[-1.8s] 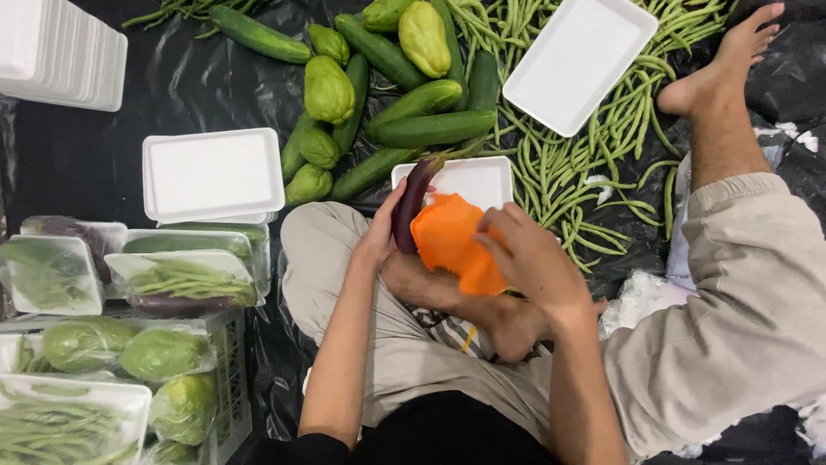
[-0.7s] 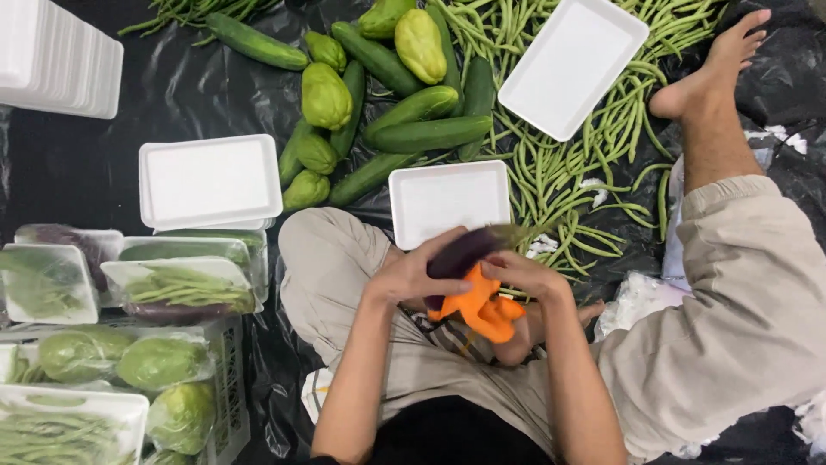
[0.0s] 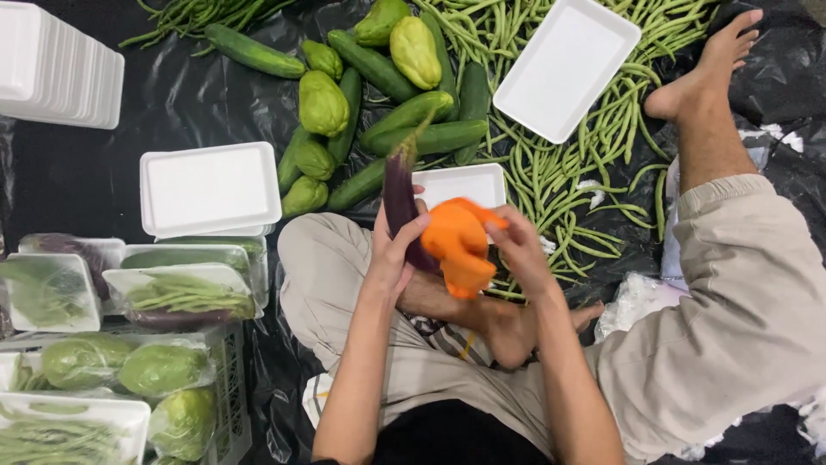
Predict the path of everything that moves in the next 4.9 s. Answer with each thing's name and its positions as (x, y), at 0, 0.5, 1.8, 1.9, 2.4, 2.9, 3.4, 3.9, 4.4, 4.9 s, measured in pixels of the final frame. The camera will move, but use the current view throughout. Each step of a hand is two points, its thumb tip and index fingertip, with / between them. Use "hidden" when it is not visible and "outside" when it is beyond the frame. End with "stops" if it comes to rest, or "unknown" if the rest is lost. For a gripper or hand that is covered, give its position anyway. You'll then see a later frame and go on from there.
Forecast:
purple eggplant: (400, 204) (453, 238) (524, 285) (531, 282) (473, 250) (452, 225) (484, 224) (501, 241) (520, 233) (527, 228)
orange cloth: (460, 243) (514, 270) (498, 253) (504, 250) (455, 215) (423, 213) (406, 213) (439, 240) (425, 229) (448, 266)
left hand: (427, 216)/(418, 190) (435, 247)/(454, 212) (470, 246)/(460, 230) (429, 232)/(446, 227) (456, 239)/(460, 225) (431, 215)/(416, 205) (406, 216)/(409, 208) (460, 232)/(444, 262) (425, 213)/(412, 244) (427, 217)/(443, 249)
right hand: (491, 229)/(488, 225) (515, 329)/(502, 303) (555, 219)/(525, 225) (560, 216)/(527, 220) (485, 198)/(471, 188) (429, 252)/(443, 240) (503, 245)/(477, 226) (479, 257)/(481, 238) (479, 257)/(494, 236) (481, 237)/(498, 231)

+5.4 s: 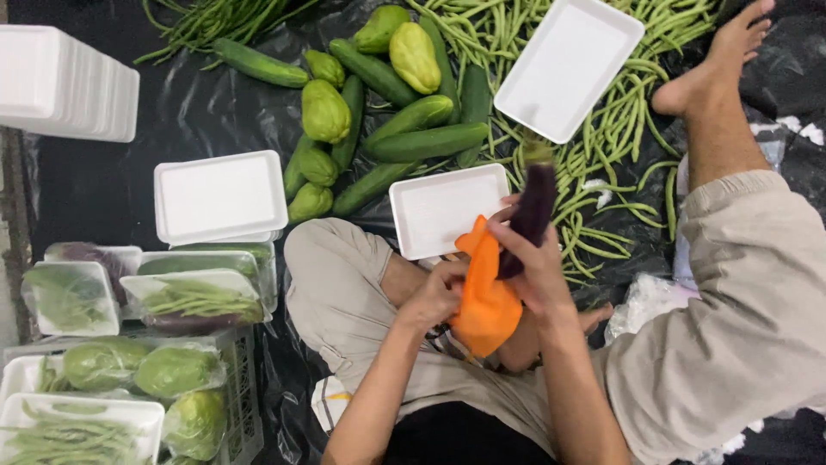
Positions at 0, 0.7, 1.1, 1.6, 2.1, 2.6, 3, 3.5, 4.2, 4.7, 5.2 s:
purple eggplant: (532, 213) (499, 226) (488, 233) (489, 256) (482, 265) (484, 264) (506, 251) (452, 235) (461, 245) (499, 243) (560, 249)
orange cloth: (484, 294) (476, 297) (435, 254) (466, 259) (476, 278) (495, 294) (463, 283) (431, 228) (445, 229) (465, 249) (490, 261)
left hand: (462, 307)/(473, 280) (461, 260)/(474, 245) (414, 235)/(441, 219) (490, 304)/(487, 256) (456, 246)/(479, 255) (453, 261)/(469, 252) (452, 271)/(456, 258) (430, 247)/(422, 261) (435, 262)/(440, 243) (476, 259)/(470, 228) (490, 279)/(498, 284)
right hand: (491, 227)/(502, 205) (530, 221)/(500, 212) (510, 223)/(503, 189) (475, 267)/(479, 236) (520, 214)/(483, 221) (531, 223)/(505, 213) (535, 230)/(529, 221) (490, 272)/(478, 278) (508, 242)/(491, 237) (495, 223)/(491, 240) (610, 200)/(568, 212)

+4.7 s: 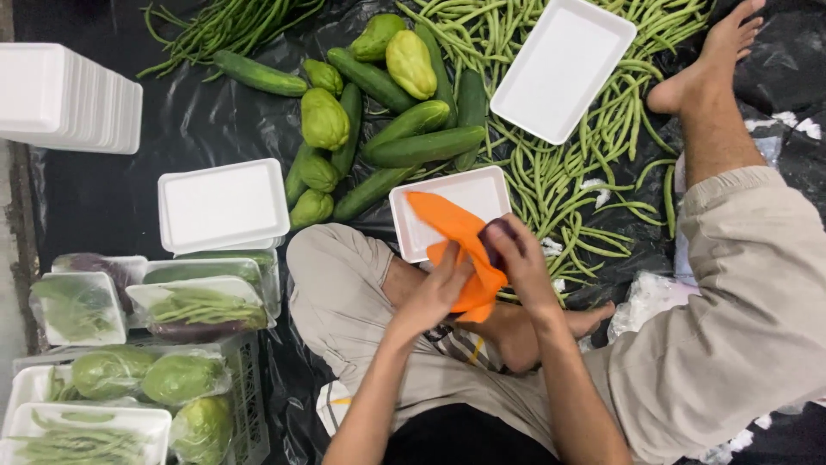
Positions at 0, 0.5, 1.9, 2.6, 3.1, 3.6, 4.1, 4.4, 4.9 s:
purple eggplant: (494, 245) (555, 250) (522, 226) (530, 228) (523, 231) (506, 225) (470, 245) (466, 276) (529, 280)
orange cloth: (461, 252) (485, 263) (442, 254) (442, 254) (451, 251) (443, 234) (443, 261) (437, 235) (488, 292)
left hand: (472, 261)/(466, 231) (487, 281)/(496, 286) (459, 238)/(457, 229) (458, 244)/(466, 235) (444, 267)/(437, 250) (410, 237)/(426, 218) (461, 269)/(438, 218) (472, 250)/(465, 218) (487, 245)/(486, 271)
right hand: (490, 226)/(487, 243) (602, 199)/(562, 212) (533, 221)/(514, 204) (525, 227)/(508, 213) (520, 217)/(498, 236) (497, 219)/(483, 240) (473, 249)/(459, 221) (450, 263)/(443, 231) (507, 246)/(515, 262)

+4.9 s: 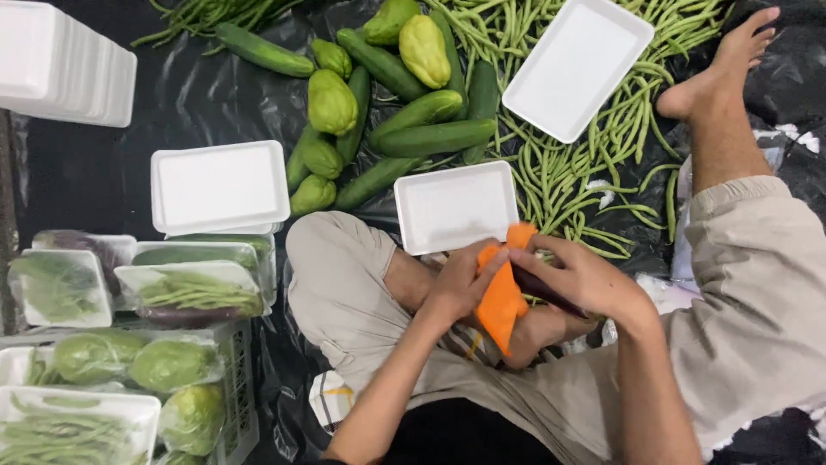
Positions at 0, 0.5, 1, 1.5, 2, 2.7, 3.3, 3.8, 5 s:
purple eggplant: (539, 284) (500, 259) (516, 250) (455, 228) (471, 222) (492, 213) (493, 228) (488, 290) (529, 289)
orange cloth: (499, 294) (472, 304) (476, 288) (405, 242) (505, 235) (474, 244) (480, 252) (528, 242) (638, 213)
left hand: (502, 247)/(496, 273) (476, 244)/(492, 260) (470, 234)/(471, 238) (484, 201)/(473, 197) (511, 224)/(470, 175) (437, 209)/(435, 205) (511, 256)/(464, 213) (503, 314)/(500, 251) (535, 307)/(501, 254)
right hand: (520, 248)/(525, 265) (526, 276)/(508, 236) (523, 204)/(527, 196) (495, 256)/(499, 229) (502, 287)/(510, 223) (487, 288)/(492, 226) (513, 260)/(511, 212) (559, 211)/(546, 213) (755, 184)/(742, 184)

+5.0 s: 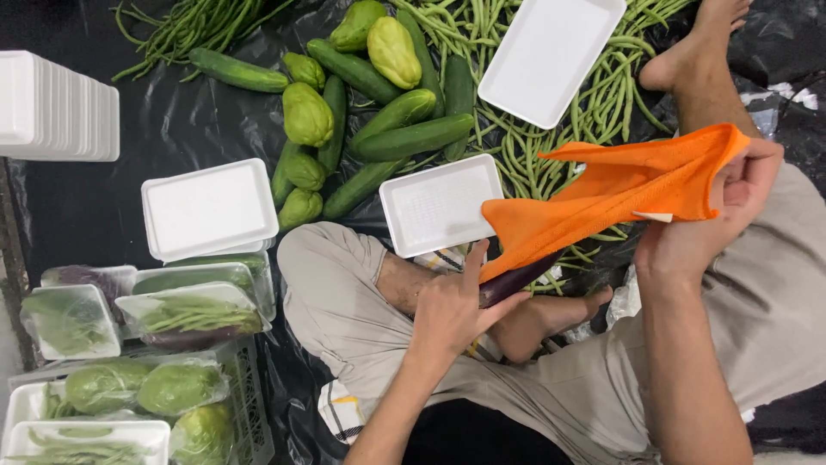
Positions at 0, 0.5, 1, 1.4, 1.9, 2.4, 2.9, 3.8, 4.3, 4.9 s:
purple eggplant: (516, 278) (475, 247) (482, 263) (480, 249) (465, 243) (407, 215) (417, 228) (403, 215) (409, 220) (421, 229)
orange cloth: (613, 191) (484, 192) (501, 216) (513, 218) (539, 201) (470, 219) (431, 217) (423, 219) (442, 210) (446, 218)
left hand: (523, 296)/(485, 245) (458, 248)/(472, 242) (491, 285)/(461, 252) (484, 273)/(471, 234) (452, 258)/(455, 250) (382, 215)/(410, 230) (399, 214)/(419, 222) (377, 209)/(405, 245) (377, 202)/(405, 247) (403, 213)/(425, 217)
right hand: (732, 148)/(721, 150) (543, 193)/(527, 208) (529, 232)/(526, 190) (515, 214)/(502, 196) (594, 156)/(556, 168) (476, 199)/(484, 174) (429, 212)/(433, 191) (404, 231)/(418, 200) (433, 200)/(435, 183) (429, 211)/(434, 178)

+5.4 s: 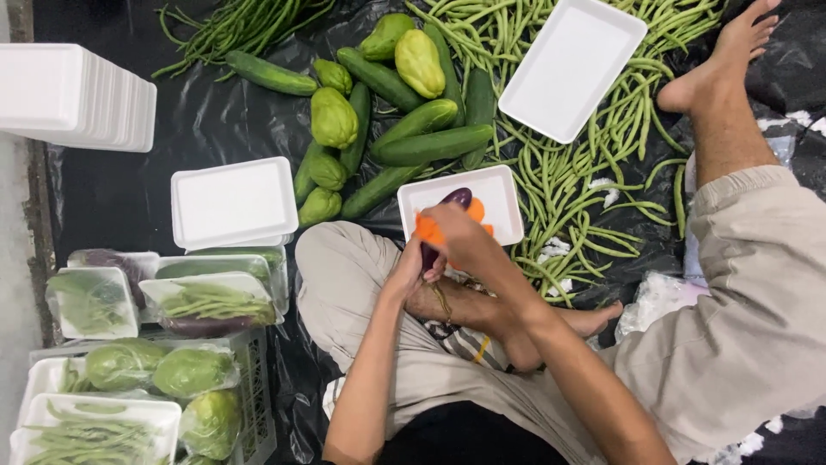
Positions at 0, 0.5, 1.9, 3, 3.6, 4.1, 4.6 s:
orange cloth: (449, 223) (457, 227) (468, 265) (480, 244) (477, 216) (497, 223) (480, 229)
left hand: (423, 221)/(445, 246) (412, 229)/(427, 230) (428, 223)/(433, 216) (418, 223)/(442, 213) (420, 228)/(436, 222) (431, 225)/(448, 218) (429, 220)/(448, 249)
right hand: (433, 239)/(424, 213) (431, 250)/(424, 227) (435, 252)/(446, 247) (429, 255)/(430, 245) (436, 235)/(438, 231) (454, 218)/(457, 211) (453, 222)/(448, 211)

